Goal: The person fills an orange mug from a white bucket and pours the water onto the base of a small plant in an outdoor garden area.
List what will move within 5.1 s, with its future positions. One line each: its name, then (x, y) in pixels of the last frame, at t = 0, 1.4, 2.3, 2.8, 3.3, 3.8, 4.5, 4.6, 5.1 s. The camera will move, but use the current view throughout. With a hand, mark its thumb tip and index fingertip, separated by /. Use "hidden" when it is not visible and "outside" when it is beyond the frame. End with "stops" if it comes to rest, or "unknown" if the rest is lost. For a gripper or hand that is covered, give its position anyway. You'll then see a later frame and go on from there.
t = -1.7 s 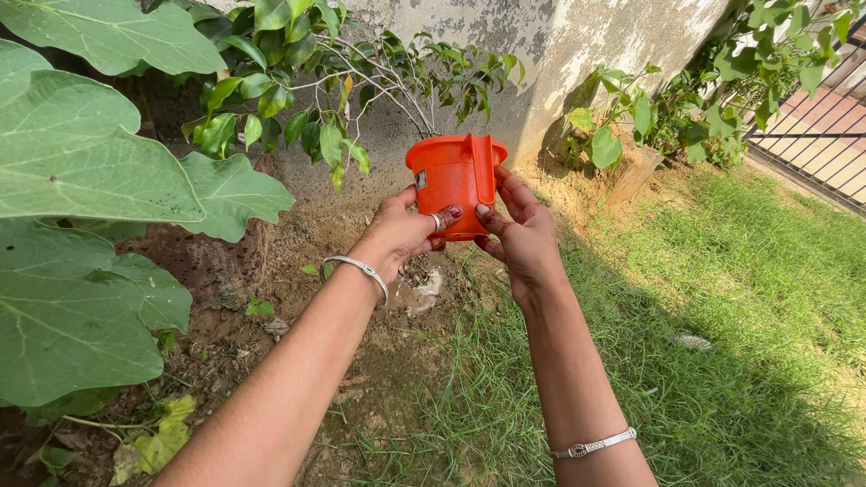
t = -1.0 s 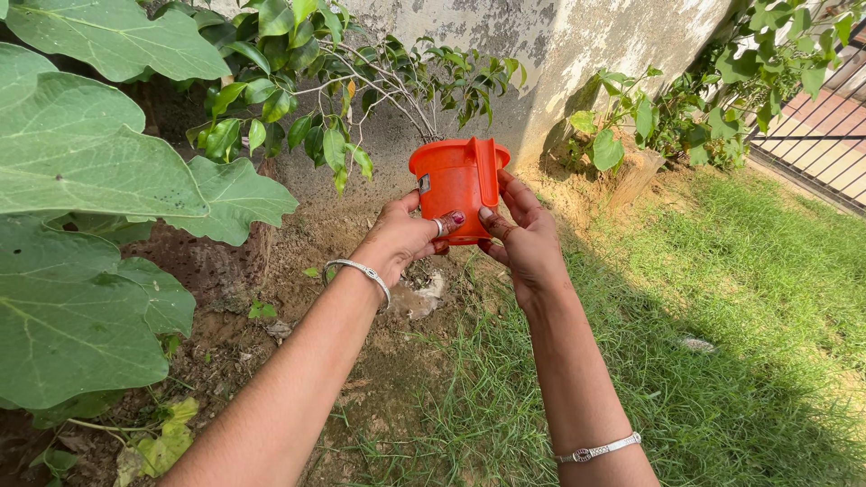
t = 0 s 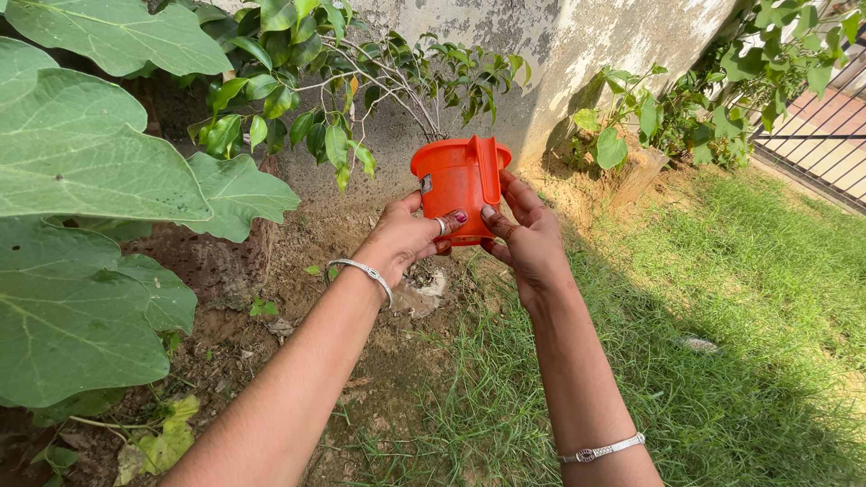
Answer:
left hand: (460, 219)/(443, 197) (461, 220)/(448, 203) (465, 217)/(451, 204) (466, 219)/(457, 204) (468, 218)/(457, 206) stops
right hand: (486, 209)/(503, 172) (486, 210)/(503, 174) (492, 212)/(504, 177) (496, 211)/(507, 178) (497, 210)/(508, 178) (500, 209)/(508, 179) (499, 203)/(507, 177) stops

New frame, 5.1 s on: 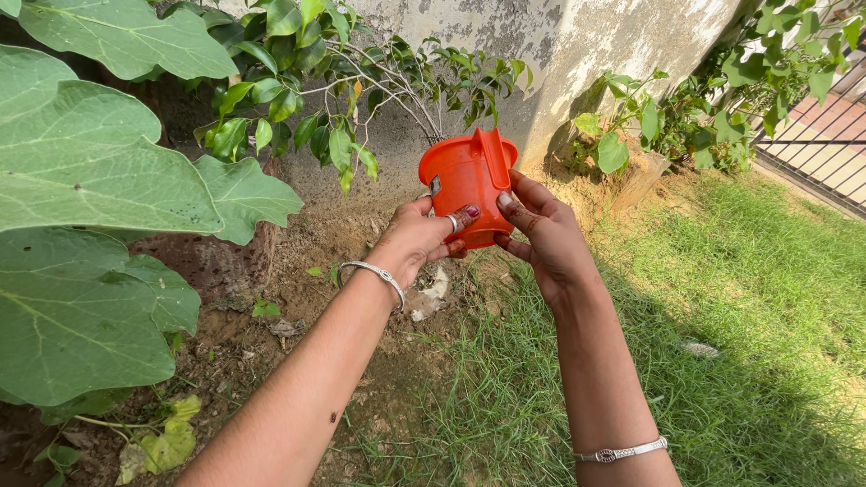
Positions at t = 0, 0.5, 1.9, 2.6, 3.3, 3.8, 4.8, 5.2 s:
orange plastic mug: (470, 188) (467, 188) (466, 182) (468, 179) (467, 172) (465, 168) stops
left hand: (471, 212)/(460, 209) (468, 211)/(459, 206) (466, 209)/(451, 209) (466, 199)/(450, 211) (460, 192)/(447, 210) (462, 185)/(445, 208) (457, 169)/(440, 210) (454, 165)/(440, 209)
right hand: (504, 196)/(506, 175) (501, 195)/(505, 174) (500, 189)/(505, 164) (499, 186)/(505, 161) (502, 180)/(505, 156) stops

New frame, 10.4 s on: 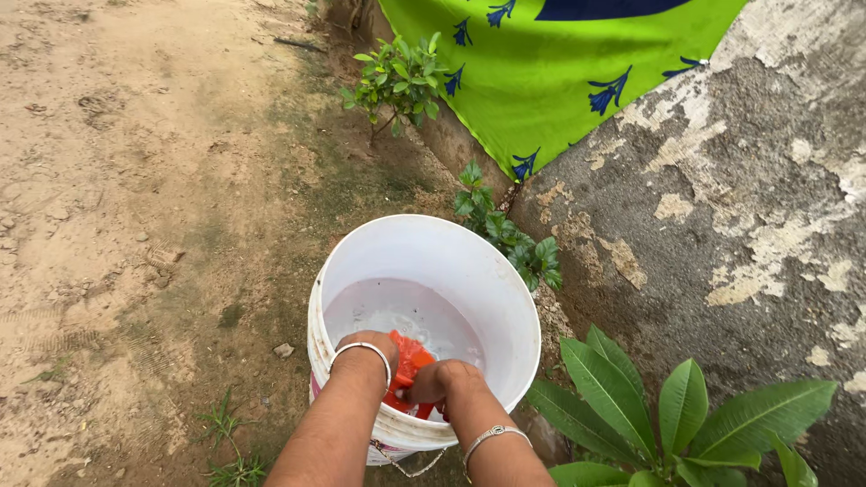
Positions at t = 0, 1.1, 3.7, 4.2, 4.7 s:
orange plastic mug: (407, 368) (388, 330) hidden hidden hidden
left hand: (380, 367)/(379, 359) (364, 317)/(366, 318) unknown
right hand: (399, 401)/(434, 411) (394, 355)/(401, 343) unknown

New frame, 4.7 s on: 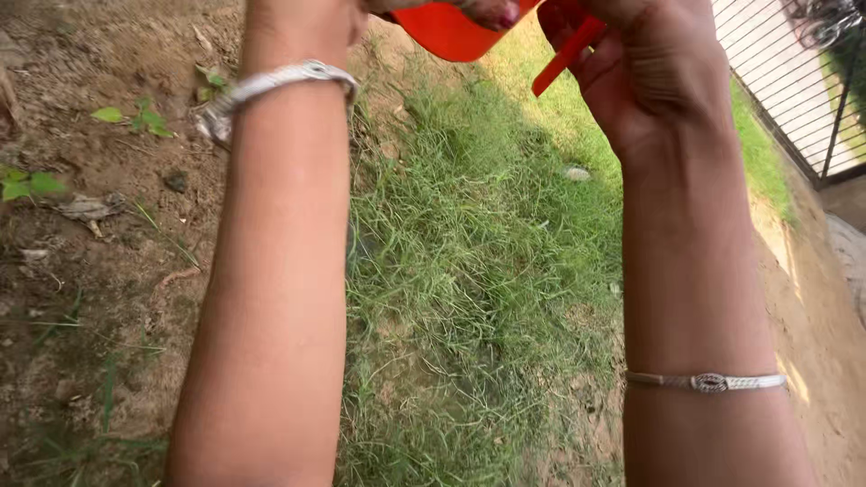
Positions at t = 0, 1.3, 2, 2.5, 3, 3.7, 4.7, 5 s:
orange plastic mug: (463, 16) outside outside outside outside outside outside outside
left hand: (515, 75)/(506, 23) outside outside outside outside outside outside outside

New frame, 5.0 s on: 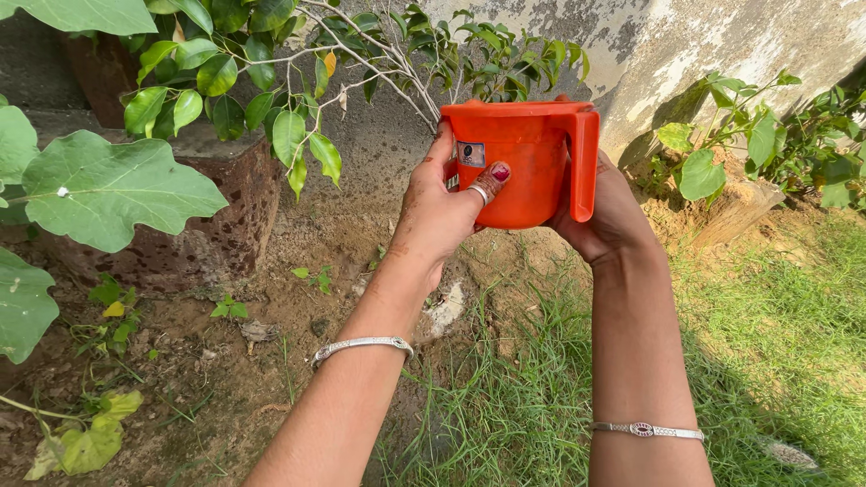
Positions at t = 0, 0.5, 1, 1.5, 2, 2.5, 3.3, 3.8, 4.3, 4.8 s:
orange plastic mug: (516, 162) (512, 162) (512, 164) (505, 160) (500, 162) (493, 160) stops
left hand: (506, 171)/(468, 115) (503, 170)/(462, 119) (500, 173)/(460, 115) (516, 208)/(450, 109) (513, 214)/(444, 112) (506, 204)/(426, 110) (500, 183)/(448, 115) (503, 184)/(451, 113) (503, 181)/(447, 117) (504, 181)/(444, 120)
right hand: (562, 136)/(537, 124) (549, 139)/(527, 121) (549, 143)/(528, 124) (547, 130)/(525, 108) (551, 121)/(542, 92) (546, 114)/(528, 93) (549, 113)/(535, 93) (548, 111)/(530, 92) (547, 108)/(530, 90) (556, 105)/(530, 93)

